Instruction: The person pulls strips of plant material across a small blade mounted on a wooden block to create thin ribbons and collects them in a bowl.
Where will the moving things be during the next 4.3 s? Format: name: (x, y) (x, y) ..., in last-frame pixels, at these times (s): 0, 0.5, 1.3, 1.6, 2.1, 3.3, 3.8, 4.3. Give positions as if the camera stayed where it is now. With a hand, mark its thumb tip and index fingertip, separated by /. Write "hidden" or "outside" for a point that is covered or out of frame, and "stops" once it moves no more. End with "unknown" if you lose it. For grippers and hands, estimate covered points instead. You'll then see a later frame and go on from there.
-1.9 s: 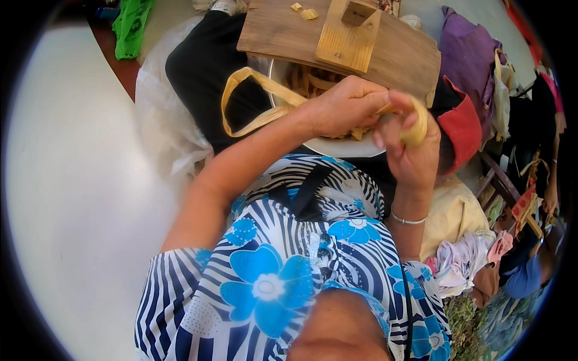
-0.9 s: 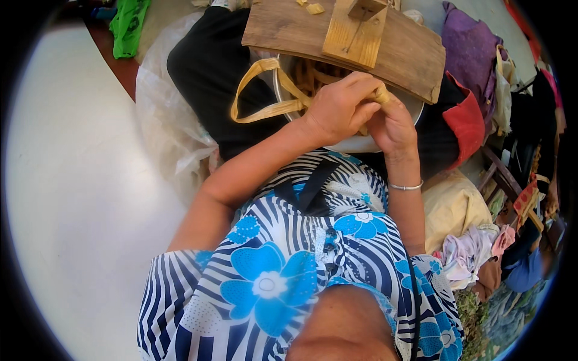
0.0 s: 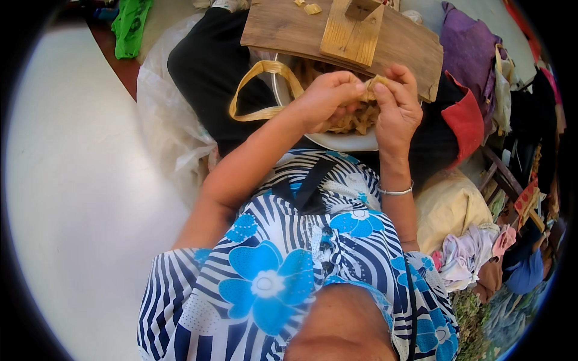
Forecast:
long yellow strip: (294, 87) (286, 74) (292, 99) (281, 66) (388, 82) (373, 99) (370, 92) (369, 87)
left hand: (359, 87)/(356, 93) (355, 87)/(356, 80) (331, 26)/(328, 25) (370, 70)/(370, 77) (386, 76)/(394, 92) (363, 101)/(374, 86) (353, 91)/(353, 94) (348, 83)/(347, 83)
right hand: (378, 86)/(378, 80) (387, 73)/(381, 62) (385, 48)/(384, 43) (376, 55)/(377, 57) (418, 71)/(397, 58) (371, 92)/(359, 88) (387, 87)/(388, 79) (382, 90)/(378, 98)

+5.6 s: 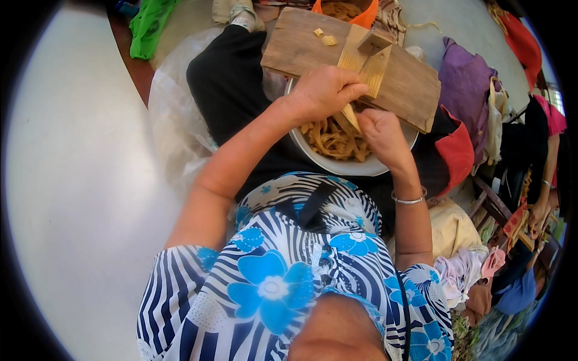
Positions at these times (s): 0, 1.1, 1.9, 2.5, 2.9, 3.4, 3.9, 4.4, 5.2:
long yellow strip: (350, 117) (369, 122) (359, 112) (363, 67) (340, 73) (359, 135) (379, 104) (363, 128) (366, 114)
left hand: (362, 91)/(354, 92) (367, 128)/(375, 114) (344, 120)/(342, 114) (348, 62)/(349, 59) (331, 68)/(326, 66) (364, 96)/(363, 106) (373, 122)/(373, 127) (355, 124)/(363, 116) (369, 123)/(371, 106)
right hand: (357, 115)/(354, 125) (367, 121)/(357, 120) (399, 106)/(408, 85) (386, 77)/(384, 75) (390, 91)/(391, 86) (366, 133)/(354, 141) (384, 101)/(379, 85) (359, 124)/(348, 127) (368, 122)/(364, 119)

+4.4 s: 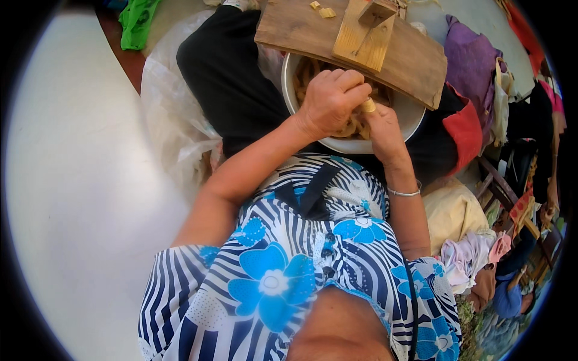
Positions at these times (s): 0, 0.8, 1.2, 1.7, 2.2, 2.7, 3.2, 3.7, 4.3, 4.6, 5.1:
long yellow strip: (368, 105) (371, 89) (364, 99) (370, 84) (362, 39) (368, 85) (404, 88) (385, 88) (375, 97) (380, 87) (373, 91)
left hand: (359, 100)/(367, 91) (374, 98)/(376, 81) (347, 105)/(348, 103) (360, 84)/(355, 80) (351, 30)/(348, 33) (372, 73)/(372, 88) (389, 86)/(393, 93) (375, 100)/(373, 106) (369, 99)/(375, 90) (374, 86)/(369, 91) (352, 94)/(355, 90)
right hand: (363, 100)/(351, 104) (373, 98)/(369, 95) (394, 93)/(395, 82) (383, 89)/(378, 80) (387, 49)/(384, 46) (379, 64)/(380, 67) (392, 86)/(381, 71) (391, 82)/(387, 68) (374, 92)/(363, 89) (387, 88)/(382, 87) (382, 100)/(383, 95)

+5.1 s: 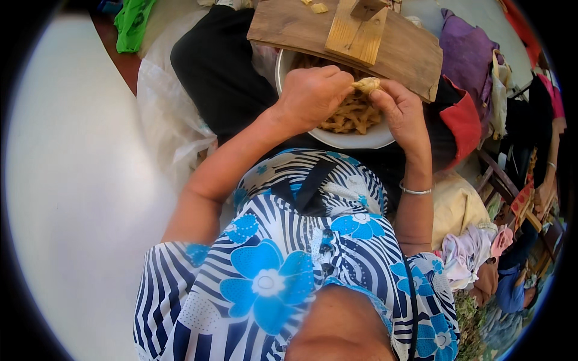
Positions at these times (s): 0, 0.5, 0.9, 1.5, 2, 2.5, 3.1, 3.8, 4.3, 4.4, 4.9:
long yellow strip: (365, 85) (366, 87) (355, 41) (341, 49) (360, 117) (382, 71) (366, 92) (355, 91) (365, 73) (365, 58) (337, 28)
left hand: (344, 89)/(346, 85) (347, 81)/(344, 92) (341, 39)/(342, 46) (335, 43)/(334, 47) (367, 73)/(366, 82) (373, 90)/(376, 89) (368, 99)/(371, 84) (336, 101)/(334, 99) (348, 70)/(348, 70) (345, 55)/(347, 57) (330, 28)/(328, 25)
right hand: (374, 94)/(376, 88) (391, 79)/(384, 72) (379, 50)/(375, 52) (377, 53)/(376, 48) (358, 109)/(343, 112) (382, 73)/(378, 57) (362, 92)/(356, 82) (385, 89)/(390, 73) (381, 74)/(374, 73) (384, 61)/(379, 60) (377, 50)/(374, 49)

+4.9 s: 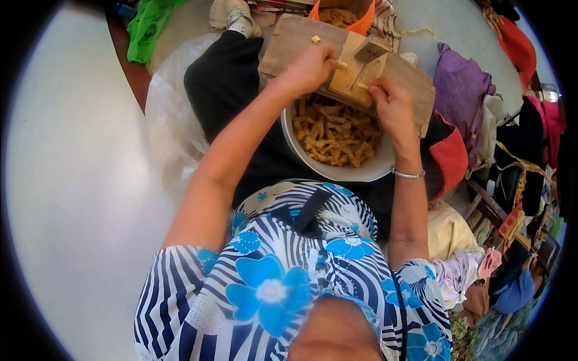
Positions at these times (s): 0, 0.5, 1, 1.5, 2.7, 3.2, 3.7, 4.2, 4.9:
long yellow strip: (341, 66) (365, 107) (349, 149) (393, 153) (373, 125) (360, 127) (365, 118) (359, 73) (357, 119)
left hand: (335, 65)/(334, 62) (363, 119)/(362, 119) (357, 162)/(355, 161) (375, 131)/(377, 140) (368, 135)/(366, 121) (341, 131)/(341, 135) (354, 117)/(352, 117) (341, 68)/(344, 71) (356, 108)/(354, 114)
right hand: (375, 89)/(373, 88) (363, 129)/(361, 131) (355, 137)/(361, 130) (377, 149)/(365, 140) (366, 131)/(363, 125) (379, 127)/(387, 113) (368, 125)/(365, 123) (381, 83)/(376, 83) (368, 103)/(368, 109)

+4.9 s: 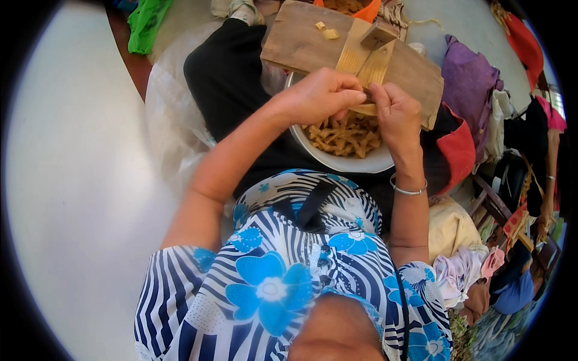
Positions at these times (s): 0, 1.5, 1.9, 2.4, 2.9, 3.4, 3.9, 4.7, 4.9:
long yellow strip: (361, 108) (366, 124) (370, 109) (364, 134) (370, 97) (364, 84) (363, 63) (395, 161) (401, 96)
left hand: (360, 97)/(358, 103) (357, 128)/(368, 111) (363, 111)/(362, 105) (350, 128)/(348, 133) (350, 91)/(351, 87) (351, 78)/(351, 78) (348, 51)/(348, 49) (376, 108)/(369, 121) (392, 120)/(403, 101)
right hand: (372, 92)/(373, 98) (367, 121)/(354, 115) (370, 115)/(369, 110) (425, 98)/(419, 88) (396, 87)/(389, 83) (384, 87)/(377, 83) (383, 70)/(380, 68) (375, 166)/(360, 156) (397, 94)/(399, 76)

